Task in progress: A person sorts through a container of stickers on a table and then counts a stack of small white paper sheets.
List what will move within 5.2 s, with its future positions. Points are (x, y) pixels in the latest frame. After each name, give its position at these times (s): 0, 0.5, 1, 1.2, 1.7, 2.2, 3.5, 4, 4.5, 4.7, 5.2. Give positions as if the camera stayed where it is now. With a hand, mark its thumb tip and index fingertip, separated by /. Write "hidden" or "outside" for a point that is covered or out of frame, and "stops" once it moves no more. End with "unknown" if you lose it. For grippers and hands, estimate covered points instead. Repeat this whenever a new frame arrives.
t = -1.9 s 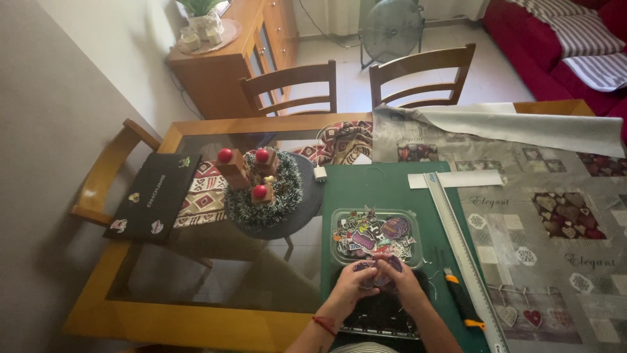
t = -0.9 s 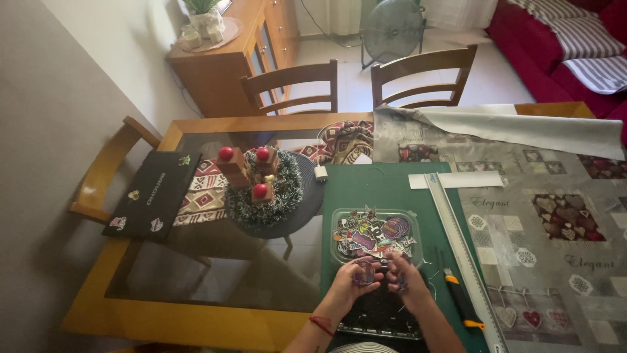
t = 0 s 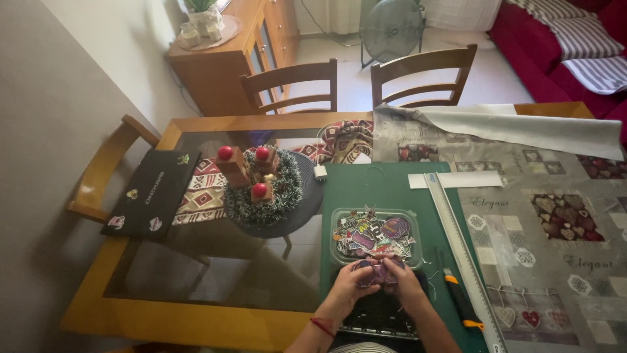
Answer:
right hand: (384, 260)/(377, 257) (378, 264)/(375, 262) (381, 261)/(373, 260) (386, 261)/(378, 257) (389, 260)/(383, 255) (375, 263)/(367, 261) (383, 260)/(381, 260) (368, 266)/(364, 262) (378, 261)/(371, 259) (373, 267)/(366, 266) (387, 264)/(382, 255)

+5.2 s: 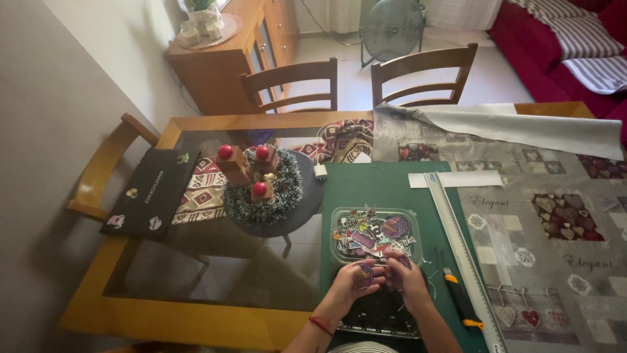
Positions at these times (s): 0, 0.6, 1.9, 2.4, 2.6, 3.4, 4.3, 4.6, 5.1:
left hand: (367, 275)/(376, 262) (380, 276)/(384, 267) (379, 273)/(378, 267) (365, 269)/(374, 261) (371, 272)/(374, 263) (376, 268)/(376, 263) (371, 271)/(377, 264) (379, 272)/(378, 266) (377, 270)/(377, 266)
right hand: (387, 263)/(382, 255) (375, 264)/(370, 260) (374, 265)/(368, 262) (385, 262)/(380, 256) (386, 263)/(382, 258) (372, 265)/(365, 263) (382, 259)/(377, 260) (375, 263)/(372, 261) (372, 266)/(366, 265)

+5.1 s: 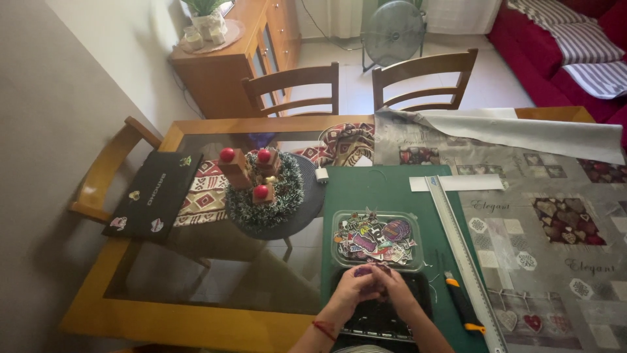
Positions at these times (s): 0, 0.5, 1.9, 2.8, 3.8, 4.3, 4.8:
right hand: (373, 268)/(367, 267) (384, 263)/(382, 261) (375, 267)/(373, 262) (389, 267)/(385, 255) (387, 270)/(380, 257) (383, 262)/(379, 264) (378, 270)/(371, 266)

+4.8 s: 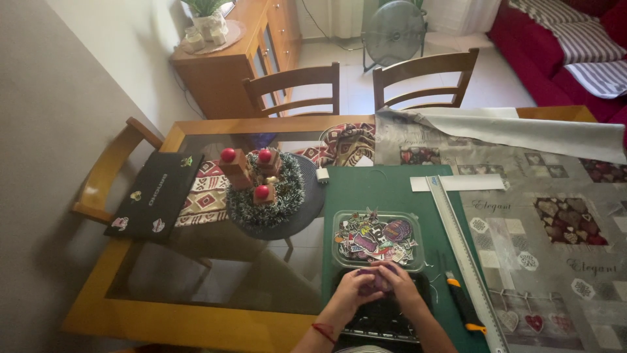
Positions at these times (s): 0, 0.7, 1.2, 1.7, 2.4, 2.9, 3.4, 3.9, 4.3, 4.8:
right hand: (378, 270)/(371, 265) (380, 264)/(379, 260) (370, 273)/(365, 266) (373, 269)/(367, 266) (392, 264)/(387, 257) (373, 270)/(368, 265) (375, 268)/(370, 265) (390, 271)/(382, 259) (378, 266)/(375, 265) (377, 269)/(374, 266)

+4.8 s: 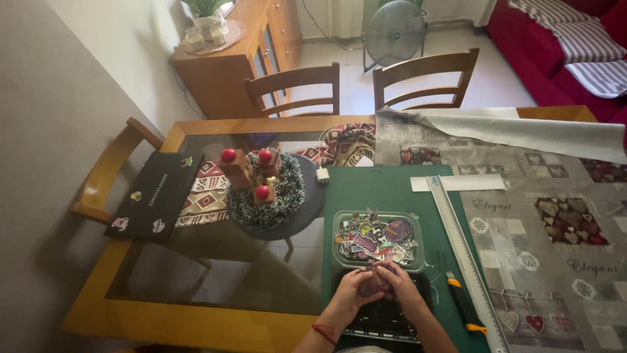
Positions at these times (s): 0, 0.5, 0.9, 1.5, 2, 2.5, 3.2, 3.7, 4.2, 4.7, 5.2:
right hand: (378, 269)/(374, 266) (387, 268)/(381, 263) (383, 264)/(382, 262) (375, 269)/(370, 267) (377, 272)/(375, 267) (391, 267)/(389, 261) (374, 269)/(369, 268) (381, 266)/(383, 270) (374, 269)/(373, 269) (391, 265)/(387, 258) (383, 262)/(384, 264)

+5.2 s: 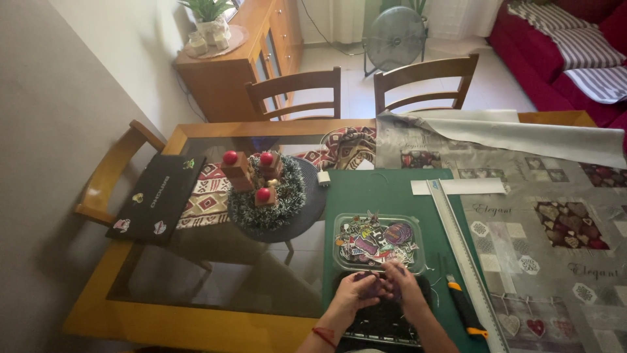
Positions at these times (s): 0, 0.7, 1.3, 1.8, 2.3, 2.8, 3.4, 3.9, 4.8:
stack of purple stickers: (372, 285) (374, 285) (376, 282) (377, 282) (382, 288) (382, 288) (384, 291) (383, 284) (373, 283)
left hand: (375, 275)/(378, 276) (378, 276)/(373, 274) (371, 273)/(370, 273) (368, 277)/(376, 275) (373, 276)/(379, 280) (368, 268)/(383, 278) (381, 276)/(390, 279) (377, 271)/(382, 275) (358, 257)/(373, 265)
right hand: (383, 265)/(384, 267) (378, 269)/(375, 269) (381, 265)/(379, 272) (387, 272)/(382, 266) (390, 268)/(386, 263) (388, 270)/(383, 263) (383, 277)/(372, 268) (378, 276)/(383, 266) (368, 281)/(367, 270)

